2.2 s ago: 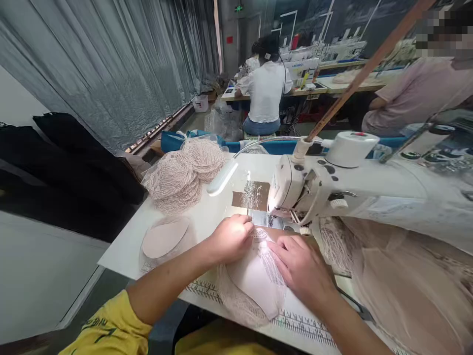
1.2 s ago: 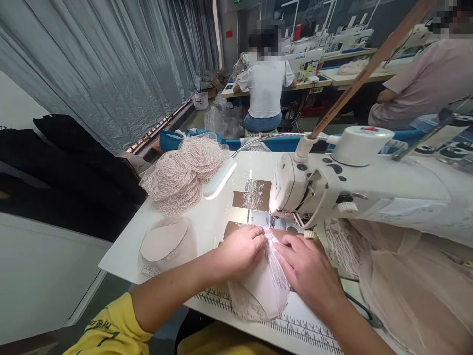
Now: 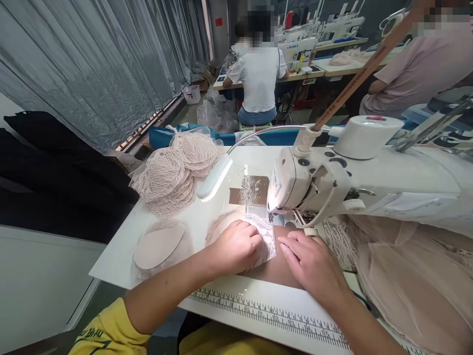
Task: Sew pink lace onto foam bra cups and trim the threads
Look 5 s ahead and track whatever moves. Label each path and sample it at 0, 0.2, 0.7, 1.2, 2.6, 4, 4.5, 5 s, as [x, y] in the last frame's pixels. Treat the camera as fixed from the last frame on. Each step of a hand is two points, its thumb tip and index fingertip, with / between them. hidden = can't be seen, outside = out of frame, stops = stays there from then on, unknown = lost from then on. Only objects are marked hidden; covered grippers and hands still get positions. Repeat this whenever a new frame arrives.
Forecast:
pink lace foam bra cup: [241, 238] [240, 240] [240, 240] [240, 239] [239, 238] [240, 207] [242, 237] [244, 243]
left hand: [259, 249]/[256, 249] [257, 243]/[253, 249] [254, 250]/[261, 251] [259, 256]/[270, 254] [258, 251]/[268, 242] [255, 225]/[268, 219] [254, 227]/[248, 228] [259, 241]/[268, 233]
right hand: [286, 243]/[278, 241] [286, 244]/[278, 241] [290, 269]/[269, 259] [296, 275]/[271, 259] [295, 268]/[274, 258] [289, 237]/[271, 225] stops

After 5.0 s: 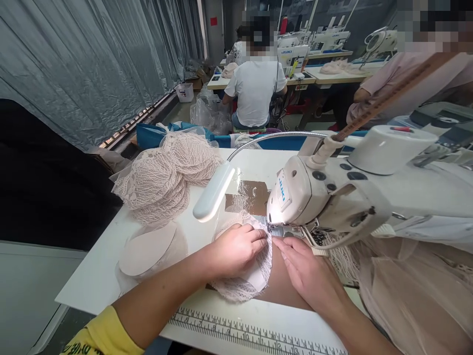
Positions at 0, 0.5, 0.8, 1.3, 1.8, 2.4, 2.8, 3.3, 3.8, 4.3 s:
pink lace foam bra cup: [242, 257] [242, 250] [243, 242] [243, 232] [241, 229] stops
left hand: [258, 255]/[268, 245] [259, 253]/[271, 238] [258, 249]/[270, 237] [261, 243]/[270, 236] [257, 242]/[268, 231] [263, 255]/[268, 246] [263, 254]/[261, 250] [264, 254]/[268, 246] [263, 252]/[266, 244] [263, 250]/[265, 239]

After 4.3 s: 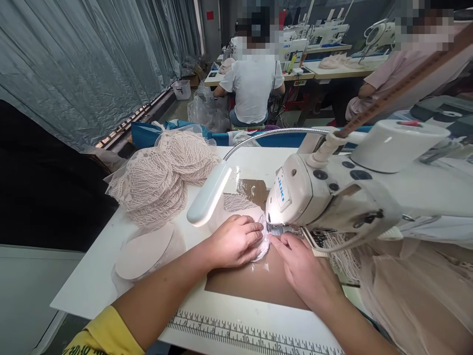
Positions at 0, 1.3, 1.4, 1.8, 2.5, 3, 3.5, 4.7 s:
pink lace foam bra cup: [240, 228] [238, 227] [238, 226] [238, 226] [236, 221] [227, 209] [215, 208] [219, 206]
pink lace foam bra cup: [146, 253] [146, 253] [146, 253] [146, 253] [146, 253] [146, 253] [146, 253] [253, 291]
left hand: [262, 250]/[265, 238] [266, 252]/[264, 247] [268, 252]/[266, 246] [265, 252]/[268, 239] [261, 237]/[265, 233] [250, 223]/[255, 215] [240, 217]/[241, 205] [247, 249]/[254, 230]
right hand: [292, 249]/[269, 235] [286, 252]/[268, 242] [287, 251]/[268, 240] [287, 255]/[268, 246] [287, 250]/[267, 236] [284, 253]/[270, 242] [281, 253]/[270, 244] [276, 282]/[274, 285]

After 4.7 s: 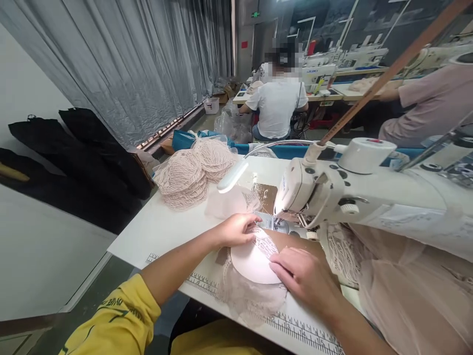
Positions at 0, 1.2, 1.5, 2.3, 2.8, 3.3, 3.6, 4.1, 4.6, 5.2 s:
pink lace foam bra cup: [255, 268] [256, 260] [253, 251] [248, 242] [247, 238] [248, 238] [250, 236] [253, 233] [252, 228] [252, 223]
left hand: [254, 236]/[262, 223] [268, 242]/[274, 227] [265, 236]/[275, 226] [269, 241]/[270, 236] [265, 238]/[274, 239] [266, 238]/[277, 234] [267, 237]/[278, 232] [267, 235]/[277, 232] [267, 231]/[275, 226] [265, 234]/[273, 228]
right hand: [275, 262]/[274, 267] [284, 244]/[277, 235] [286, 244]/[276, 233] [292, 248]/[275, 238] [292, 247]/[274, 235] [293, 248]/[275, 234] [291, 245]/[275, 232] [292, 245]/[276, 233] [288, 243]/[273, 233] [291, 240]/[278, 230]

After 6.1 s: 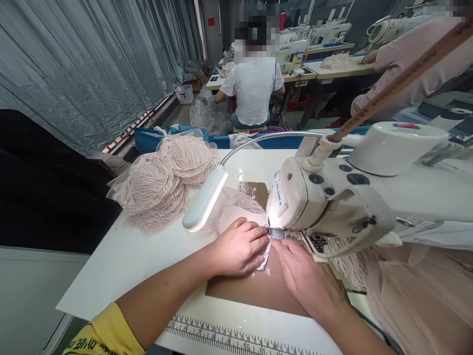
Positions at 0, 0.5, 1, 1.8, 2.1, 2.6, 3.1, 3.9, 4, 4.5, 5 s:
pink lace foam bra cup: [244, 232] [243, 230] [243, 230] [242, 220] [240, 217] [240, 218] [242, 251] [244, 247] [244, 247] [243, 236] [241, 227]
left hand: [266, 257]/[272, 241] [265, 262]/[271, 245] [262, 259]/[270, 251] [265, 248]/[272, 241] [261, 244]/[270, 238] [262, 247]/[260, 228] [264, 251]/[264, 245] [263, 252]/[268, 239] [265, 257]/[270, 243] [261, 249]/[266, 238] [259, 248]/[268, 238]
right hand: [289, 252]/[271, 239] [290, 256]/[273, 241] [290, 262]/[270, 251] [291, 260]/[269, 246] [289, 253]/[271, 239] [287, 255]/[272, 241] [287, 257]/[270, 246] [292, 264]/[274, 253] [293, 268]/[274, 258] [289, 265]/[272, 253] [288, 262]/[269, 249]

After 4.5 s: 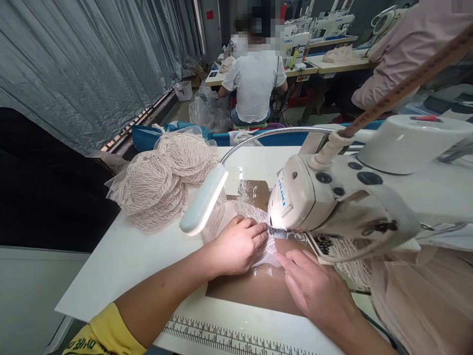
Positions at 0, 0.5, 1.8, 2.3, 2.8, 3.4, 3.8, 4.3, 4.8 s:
pink lace foam bra cup: [244, 236] [242, 227] [245, 274] [248, 280] [241, 328] [247, 330] [258, 331] [267, 337] [264, 346]
black thread snips: hidden hidden [331, 295] [346, 311] [278, 294] [270, 298] [284, 293] [292, 303] [297, 300]
left hand: [262, 250]/[267, 238] [260, 249]/[270, 238] [268, 324]/[283, 305] [255, 247]/[254, 233] [264, 296]/[265, 282] [270, 298]/[264, 287] [251, 290]/[260, 271] [241, 287]/[237, 266] [260, 299]/[254, 290]
right hand: [291, 266]/[274, 253] [290, 263]/[271, 249] [361, 311]/[326, 284] [346, 316]/[327, 283] [278, 286]/[267, 261] [271, 284]/[261, 271] [268, 280]/[266, 280] [274, 285]/[274, 285] [282, 280]/[274, 260]

